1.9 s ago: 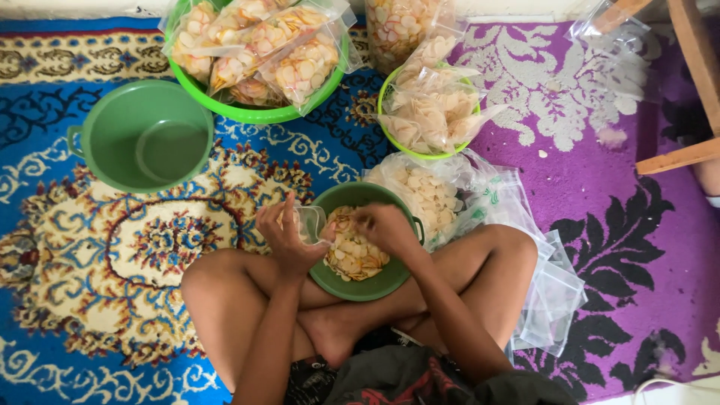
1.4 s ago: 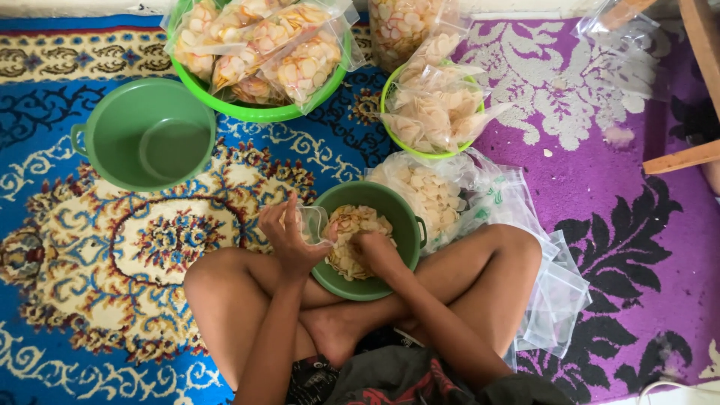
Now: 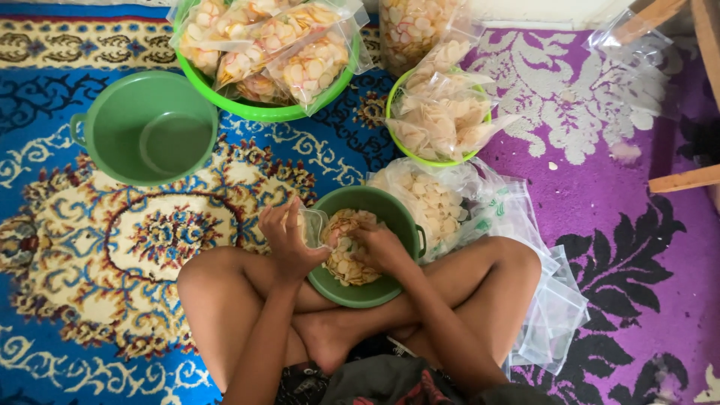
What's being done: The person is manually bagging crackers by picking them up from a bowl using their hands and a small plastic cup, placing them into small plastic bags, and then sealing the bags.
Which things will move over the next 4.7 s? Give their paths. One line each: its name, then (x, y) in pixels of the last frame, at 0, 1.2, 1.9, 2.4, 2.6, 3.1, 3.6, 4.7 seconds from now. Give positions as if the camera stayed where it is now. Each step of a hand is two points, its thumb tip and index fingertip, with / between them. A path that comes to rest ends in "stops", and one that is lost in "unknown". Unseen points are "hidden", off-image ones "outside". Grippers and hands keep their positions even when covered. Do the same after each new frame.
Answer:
left hand: (343, 231)/(297, 198) (345, 231)/(300, 197) (342, 227)/(298, 194) (340, 227)/(297, 194) (342, 227)/(298, 194) (344, 228)/(301, 196) (343, 235)/(325, 200) (350, 231)/(314, 194)
right hand: (354, 257)/(351, 237) (345, 267)/(342, 255) (349, 232)/(349, 224) (351, 230)/(350, 224) (351, 231)/(350, 224) (356, 226)/(353, 220) (340, 241)/(338, 238) (352, 260)/(353, 253)

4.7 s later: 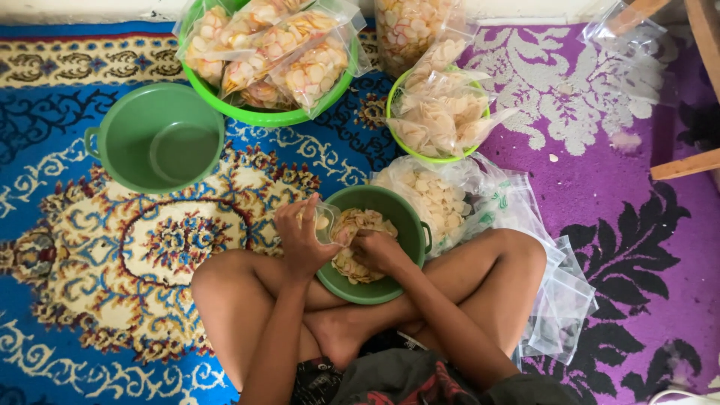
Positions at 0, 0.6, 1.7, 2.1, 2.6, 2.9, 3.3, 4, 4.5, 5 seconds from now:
left hand: (352, 228)/(316, 192) (349, 225)/(314, 190) (350, 231)/(328, 196) (350, 235)/(333, 198) (352, 237)/(341, 202) (350, 237)/(341, 203) (348, 236)/(340, 201) (354, 237)/(333, 198) stops
right hand: (356, 258)/(356, 251) (352, 250)/(349, 233) (360, 236)/(354, 232) (361, 225)/(357, 222) (350, 234)/(347, 229) (349, 234)/(345, 230) (348, 234)/(347, 232) (374, 243)/(379, 237) (370, 263)/(377, 255) (349, 258)/(356, 263)

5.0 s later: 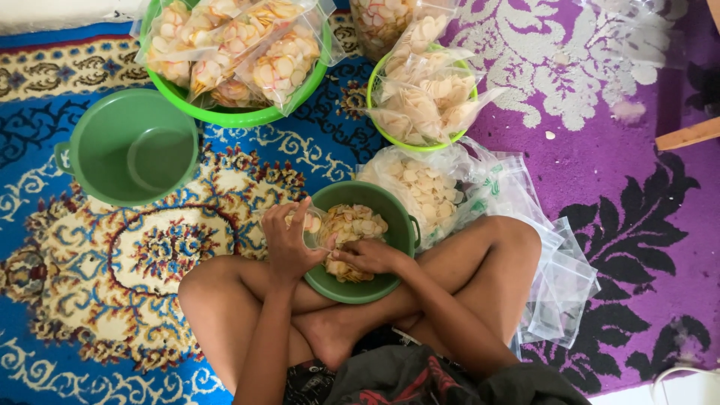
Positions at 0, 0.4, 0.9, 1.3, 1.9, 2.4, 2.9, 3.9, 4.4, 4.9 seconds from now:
handful of round crackers: hidden hidden (346, 245) (355, 231) (351, 231) (350, 222) (361, 218) (367, 220) stops
right hand: (336, 255)/(346, 258) (334, 251)/(340, 260) (334, 219)/(338, 236) (347, 207)/(340, 223) (350, 215)/(336, 213) (363, 230)/(341, 205) (366, 200)/(347, 201) (371, 195)/(353, 201) (374, 193)/(351, 195) (369, 201)/(359, 213)

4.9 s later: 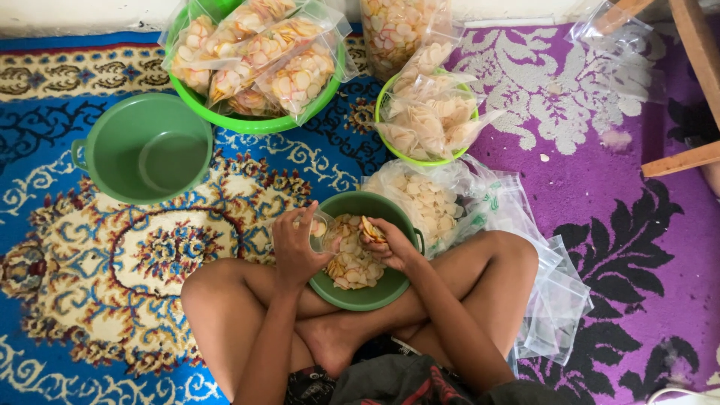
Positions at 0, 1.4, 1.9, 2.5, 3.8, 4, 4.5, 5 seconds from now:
small clear plastic bag: (317, 230) (316, 230) (317, 229) (315, 231) (315, 232) (315, 229) (302, 233) (282, 241)
handful of round crackers: (371, 233) (363, 234) (361, 234) (346, 221) (322, 228) hidden hidden hidden
left hand: (342, 237)/(316, 201) (340, 237)/(314, 202) (340, 236)/(315, 201) (341, 234)/(316, 198) (337, 234)/(312, 199) (335, 235)/(304, 197) (336, 233)/(291, 202) (342, 248)/(240, 220)
right hand: (373, 216)/(363, 228) (376, 229)/(351, 214) (371, 236)/(351, 220) (354, 221)/(336, 208) (327, 241)/(314, 211) (326, 236)/(313, 207) (304, 206)/(299, 214) (328, 276)/(299, 222)

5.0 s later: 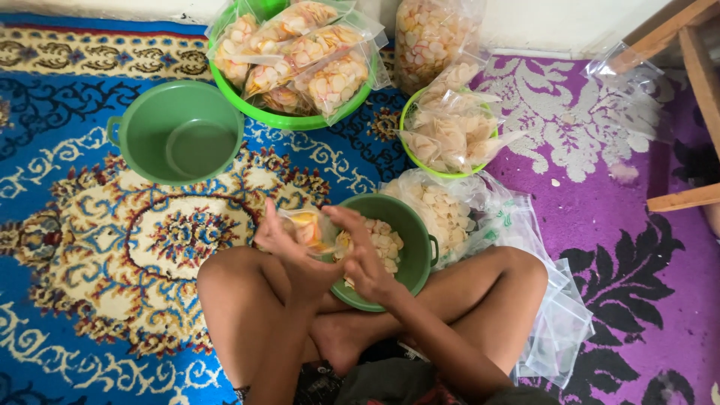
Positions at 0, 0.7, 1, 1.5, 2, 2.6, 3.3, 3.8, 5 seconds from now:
small clear plastic bag: (306, 231) (391, 238) (380, 240) (386, 237) (360, 223) (359, 232) (356, 243) (359, 241) (365, 222)
left hand: (362, 244)/(268, 206) (377, 237)/(385, 224) (352, 230)/(353, 219) (364, 233)/(379, 216) (341, 223)/(317, 198) (347, 229)/(326, 227) (340, 231)/(352, 242) (346, 237)/(350, 238) (371, 242)/(312, 207)
right hand: (356, 264)/(330, 211) (448, 206)/(430, 222) (416, 233)/(395, 193) (414, 222)/(405, 214) (387, 246)/(382, 232) (386, 247)/(382, 232) (385, 250)/(379, 238) (384, 251)/(379, 235) (378, 256)/(384, 242)

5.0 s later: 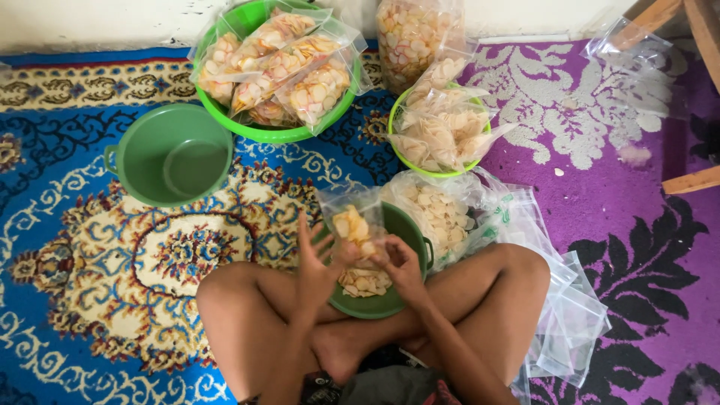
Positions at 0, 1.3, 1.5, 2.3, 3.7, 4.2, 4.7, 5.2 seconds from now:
small clear plastic bag: (353, 225) (273, 223) (272, 222) (277, 220) (278, 221) (286, 223) (298, 231) (301, 232)
handful of round crackers: hidden hidden hidden hidden (355, 245) (356, 242) (360, 236) (338, 232)
left hand: (356, 245)/(300, 213) (306, 219)/(244, 203) (306, 220)/(243, 203) (309, 221)/(251, 202) (307, 219)/(252, 201) (318, 225)/(263, 198) (337, 241)/(279, 200) (346, 245)/(300, 198)
right hand: (369, 259)/(375, 243) (361, 257)/(369, 237) (359, 263)/(365, 241) (347, 249)/(343, 246) (358, 252)/(351, 243) (364, 230)/(352, 233) (363, 207)/(358, 229) (344, 219)/(338, 225)

